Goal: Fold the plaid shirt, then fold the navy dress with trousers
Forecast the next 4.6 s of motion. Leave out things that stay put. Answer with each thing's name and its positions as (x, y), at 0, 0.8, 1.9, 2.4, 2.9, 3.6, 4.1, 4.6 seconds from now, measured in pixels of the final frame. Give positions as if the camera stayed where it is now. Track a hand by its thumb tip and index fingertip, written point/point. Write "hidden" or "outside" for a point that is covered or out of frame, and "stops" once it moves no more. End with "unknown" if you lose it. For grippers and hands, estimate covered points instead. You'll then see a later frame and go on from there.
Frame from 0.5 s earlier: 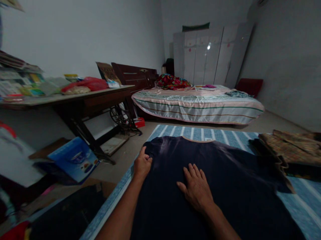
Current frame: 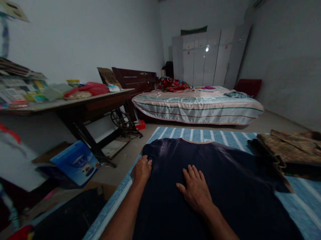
navy short-sleeved dress: (211, 187) (207, 184) (208, 195) stops
left hand: (150, 161)/(147, 157) (172, 151)/(172, 152) (188, 144)/(183, 139) (182, 158)/(177, 150) (172, 172)/(165, 162) (163, 188)/(156, 174) (157, 216)/(150, 192) outside/(146, 210)
right hand: (178, 183)/(183, 170) (178, 182)/(183, 169) (178, 181)/(183, 167) (178, 182)/(183, 169) (179, 183)/(184, 170) (180, 185)/(186, 171) (173, 198)/(181, 177) outside

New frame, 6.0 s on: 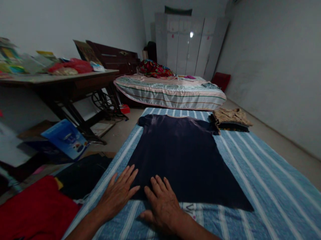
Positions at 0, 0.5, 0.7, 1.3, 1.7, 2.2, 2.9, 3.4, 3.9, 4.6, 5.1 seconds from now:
left hand: (137, 188)/(138, 172) (137, 187)/(139, 173) (143, 199)/(151, 189) (152, 202)/(157, 197) (153, 199)/(156, 197) (151, 203)/(157, 197) (149, 199)/(154, 197) (149, 197)/(152, 197) (145, 198)/(153, 196) (142, 194)/(150, 190) (124, 189)/(134, 184)
right hand: (139, 219)/(144, 189) (157, 219)/(158, 197) (180, 206)/(174, 202) (188, 199)/(182, 198) (190, 197)/(184, 196) (186, 194)/(180, 193) (190, 199)/(179, 196) (192, 196)/(183, 194) (189, 201)/(183, 200) (185, 201)/(183, 202) (186, 199)/(183, 201)

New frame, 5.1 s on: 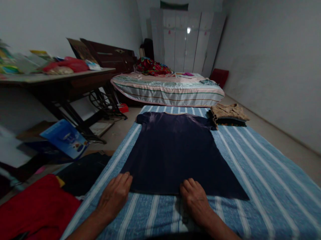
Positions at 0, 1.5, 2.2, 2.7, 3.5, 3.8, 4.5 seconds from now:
left hand: (123, 184)/(133, 179) (113, 185)/(120, 182) (111, 188)/(121, 183) (108, 189)/(119, 183) (120, 187)/(124, 188) (118, 187)/(123, 189) (113, 191)/(120, 196)

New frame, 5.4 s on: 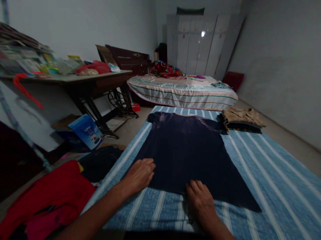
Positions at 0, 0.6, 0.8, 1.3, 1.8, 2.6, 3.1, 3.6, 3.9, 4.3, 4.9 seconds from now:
navy short-sleeved dress: (186, 149) (185, 147) (185, 147) (186, 147) (187, 147) (182, 147) (178, 148) (179, 143) (178, 141) (180, 139) (181, 139)
right hand: (192, 191)/(186, 188) (192, 190)/(186, 187) (193, 191)/(187, 187) (215, 195)/(208, 189) (217, 197)/(209, 191) (241, 193)/(230, 185) (248, 196)/(238, 196) (240, 179)/(237, 180) (233, 165)/(234, 167) (232, 168)/(234, 170) (233, 168)/(234, 171)

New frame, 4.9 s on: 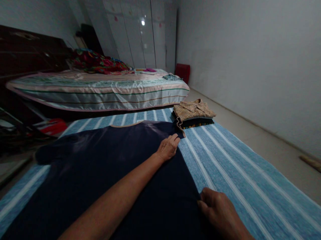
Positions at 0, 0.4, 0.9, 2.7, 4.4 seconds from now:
navy short-sleeved dress: (124, 178) (123, 182) (121, 192) stops
left hand: (174, 145)/(179, 143) (176, 147)/(179, 148) (185, 157)/(183, 151) (192, 176)/(186, 162) unknown
right hand: (202, 203)/(204, 208) (203, 205)/(202, 203) (205, 208)/(202, 196) outside (191, 223)/(190, 205)

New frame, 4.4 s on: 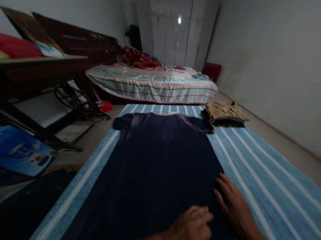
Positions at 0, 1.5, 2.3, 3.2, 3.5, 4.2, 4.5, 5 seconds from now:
navy short-sleeved dress: (161, 163) (161, 163) (161, 163) (161, 142) (162, 142) (162, 145) stops
right hand: (217, 191)/(216, 180) (204, 168)/(201, 161) (188, 120)/(186, 120) (188, 116)/(185, 113) (189, 115)/(187, 113) (184, 120)/(181, 118) (183, 119)/(183, 120) (184, 119)/(185, 120)

